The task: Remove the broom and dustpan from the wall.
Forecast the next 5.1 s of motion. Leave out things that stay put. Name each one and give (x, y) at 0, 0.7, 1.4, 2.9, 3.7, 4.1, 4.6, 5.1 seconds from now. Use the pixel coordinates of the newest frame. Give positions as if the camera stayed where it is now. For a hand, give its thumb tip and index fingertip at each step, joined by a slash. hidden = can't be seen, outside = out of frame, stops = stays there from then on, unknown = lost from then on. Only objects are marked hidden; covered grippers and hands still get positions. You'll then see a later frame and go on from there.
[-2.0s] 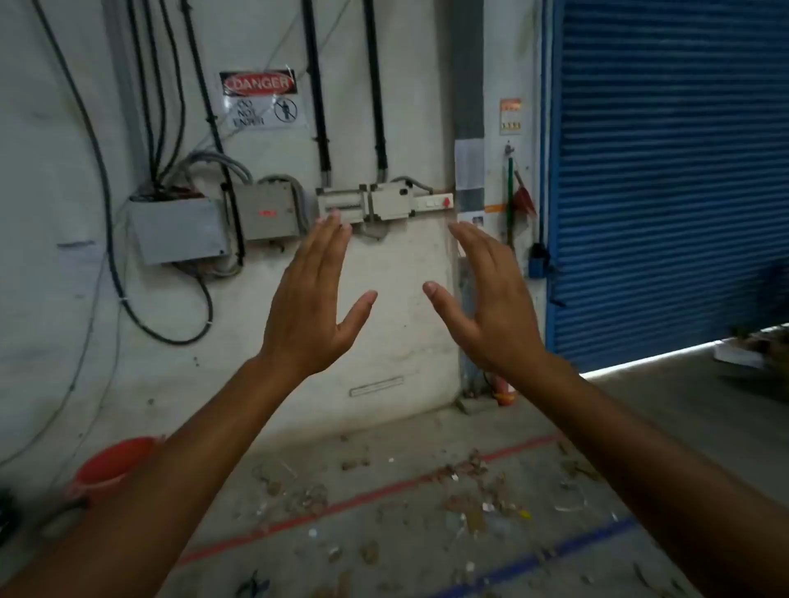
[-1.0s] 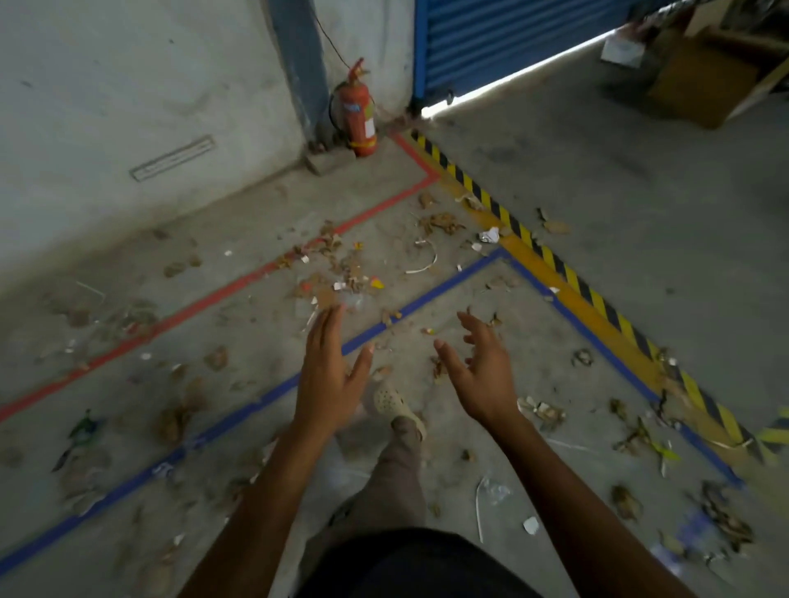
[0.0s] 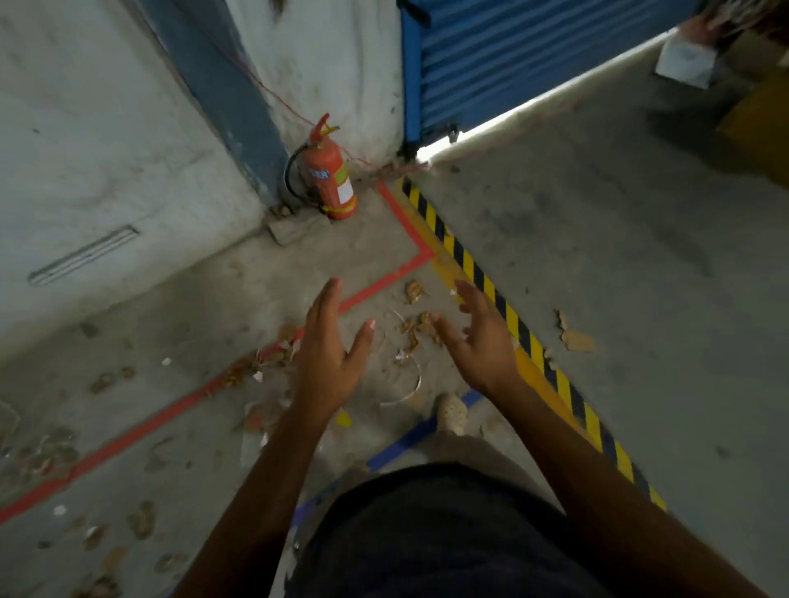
left hand: (370, 318)/(338, 280) outside outside unknown
right hand: (436, 310)/(457, 278) outside outside unknown

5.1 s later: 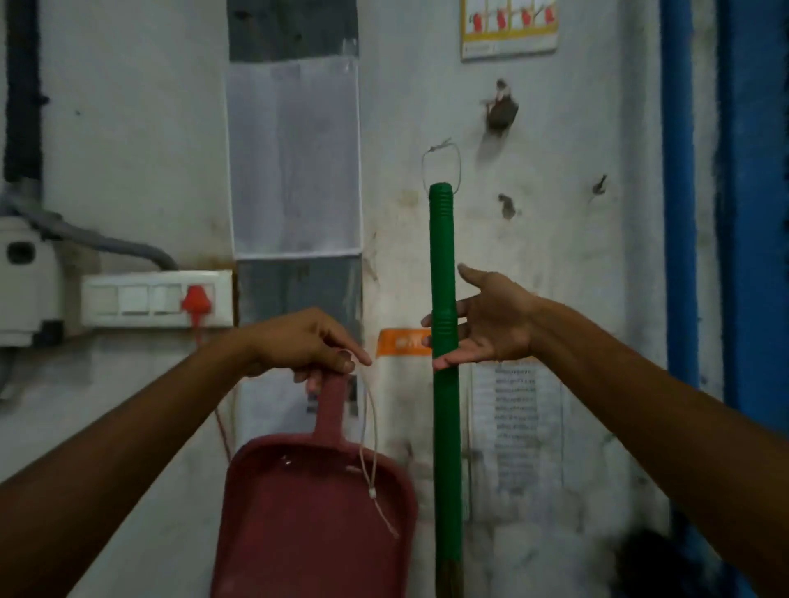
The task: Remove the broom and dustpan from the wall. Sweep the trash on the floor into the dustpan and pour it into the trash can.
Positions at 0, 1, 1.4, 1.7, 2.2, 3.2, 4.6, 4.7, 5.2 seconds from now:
pink plastic dustpan: (318, 518) outside hidden hidden hidden hidden hidden hidden hidden
grass broom with green handle: (446, 456) outside outside hidden hidden hidden hidden hidden hidden
left hand: (345, 370)/(363, 367) outside unknown
right hand: (449, 278)/(427, 334) outside unknown

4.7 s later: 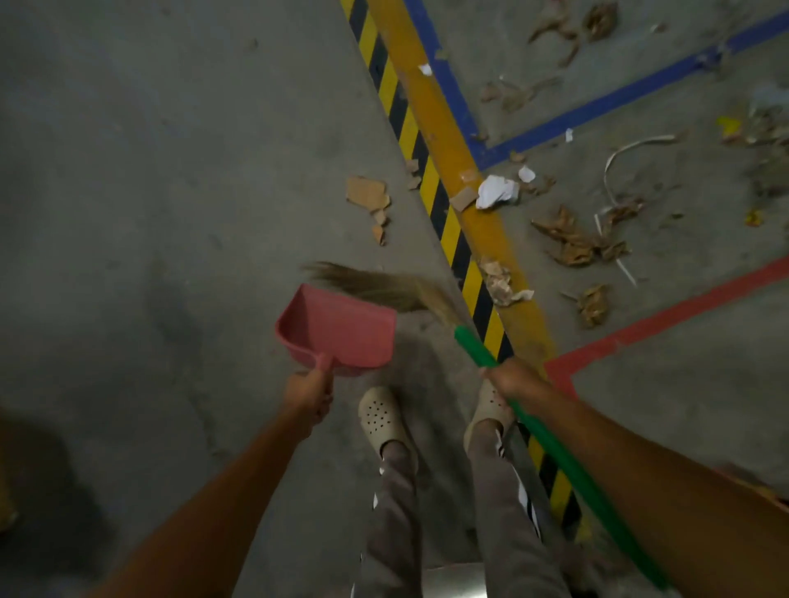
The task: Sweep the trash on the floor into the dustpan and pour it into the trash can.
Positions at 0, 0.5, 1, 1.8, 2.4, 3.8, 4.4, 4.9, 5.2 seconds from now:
pink plastic dustpan: (338, 330) (381, 275) (355, 284) (387, 297) (474, 250) (517, 176) (513, 295) (505, 286) (525, 231)
grass broom with green handle: (475, 348) (556, 283) (454, 302) (522, 356) (623, 302) (637, 306) (508, 479) (428, 443) (483, 356)
crumpled white paper: (496, 191) (587, 144) (663, 67) stops
left hand: (332, 355)/(325, 384) (371, 309)/(369, 330) (353, 305)/(353, 330) (382, 318)/(380, 344) (464, 271)/(454, 303) (466, 208)/(456, 214) (479, 290)/(438, 294) (465, 283)/(445, 283) (492, 234)/(464, 239)
right hand: (480, 370)/(495, 392) (551, 301)/(544, 320) (461, 317)/(470, 331) (539, 378)/(546, 395) (628, 327)/(628, 335) (607, 332)/(590, 347) (466, 472)/(449, 477) (413, 427)/(401, 424) (458, 358)/(443, 362)

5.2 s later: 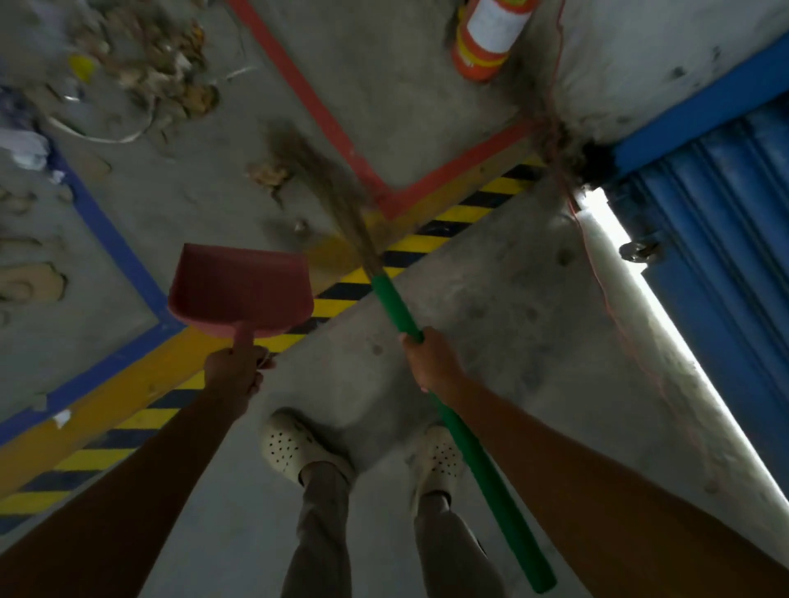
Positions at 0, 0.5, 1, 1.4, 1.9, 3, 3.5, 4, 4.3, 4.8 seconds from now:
pink plastic dustpan: (242, 291) (137, 300) (31, 394) outside outside outside outside outside outside outside
grass broom with green handle: (394, 306) (353, 305) (141, 315) (212, 230) (234, 114) (96, 133) (167, 179) (46, 117) (63, 50) (149, 32)
crumpled white paper: (25, 148) (25, 148) (25, 148) (25, 148) (25, 148) outside outside stops
left hand: (253, 328)/(265, 358) (155, 333)/(173, 369) (25, 421)/(59, 438) outside/(5, 427) (35, 216)/(65, 243) outside/(8, 241) outside outside outside outside
right hand: (403, 334)/(411, 346) (356, 334)/(349, 348) (161, 341)/(192, 342) (220, 253)/(233, 289) (241, 147)/(257, 170) (116, 146)/(135, 144) (172, 193)/(193, 202) (57, 139)/(84, 135) (69, 75)/(99, 79) (144, 47)/(170, 69)

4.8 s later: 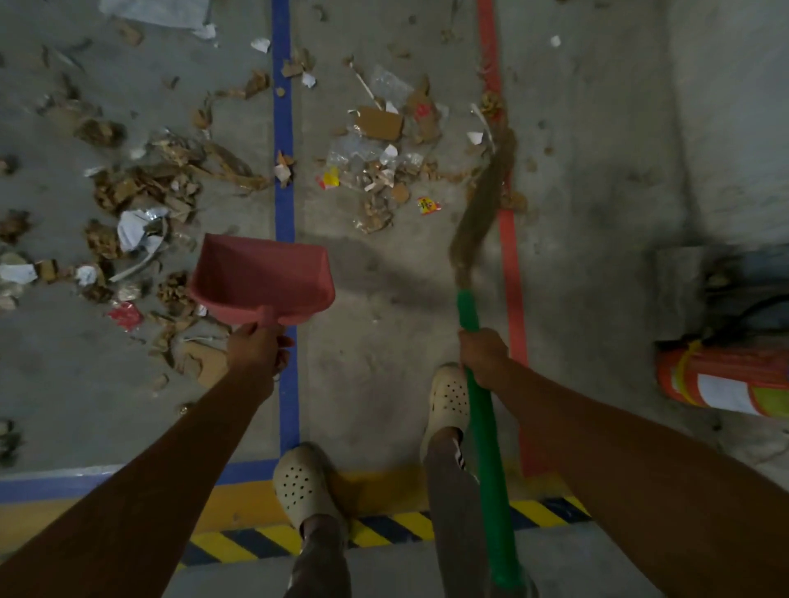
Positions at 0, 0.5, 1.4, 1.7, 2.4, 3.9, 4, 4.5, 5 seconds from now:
pink plastic dustpan: (263, 280) (247, 290) (350, 242) (427, 209) (394, 206) (555, 127) (555, 131) (543, 77) (406, 63)
grass broom with green handle: (469, 314) (404, 277) (516, 267) (616, 303) (574, 253) (699, 216) (675, 207) (726, 149) (520, 84)
rectangular cardboard piece: (378, 123) (296, 96) (284, 96) stops
left hand: (272, 310)/(282, 332) (262, 319)/(274, 340) (356, 290)/(361, 301) (425, 243)/(428, 268) (400, 239)/(402, 261) (546, 163)/(550, 172) (550, 163)/(553, 177) (546, 101)/(550, 130) (412, 90)/(426, 107)
right hand: (459, 330)/(463, 344) (418, 305)/(426, 301) (520, 295)/(521, 296) (602, 313)/(593, 332) (578, 279)/(579, 281) (686, 240)/(687, 244) (674, 229)/(673, 238) (717, 173)/(717, 187) (542, 102)/(546, 108)

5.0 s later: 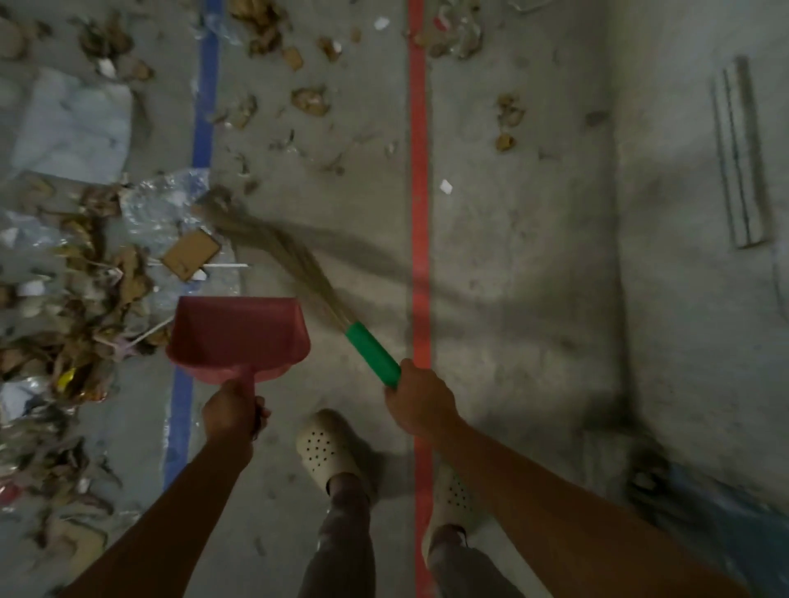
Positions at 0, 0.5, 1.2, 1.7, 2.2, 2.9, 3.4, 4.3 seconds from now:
pink plastic dustpan: (239, 337) (233, 251) (307, 214) (338, 170) (268, 265) (138, 438) (78, 521) (119, 391)
grass broom with green handle: (372, 351) (501, 242) (463, 188) (503, 180) (415, 183) (209, 293) (148, 340) (205, 179)
rectangular cardboard piece: (190, 254) (190, 254) (190, 254) (190, 254) (190, 254) (69, 275) outside outside
left hand: (243, 367)/(258, 385) (231, 293)/(242, 319) (314, 243)/(326, 265) (346, 218)/(354, 225) (300, 305)/(311, 308) (189, 464)/(203, 465) (142, 535)/(153, 538) (176, 401)/(183, 401)
right hand: (389, 382)/(402, 375) (489, 269)/(488, 288) (469, 216)/(476, 222) (503, 202)/(510, 213) (428, 209)/(440, 214) (236, 319)/(257, 308) (190, 353)/(210, 349) (233, 200)/(250, 201)

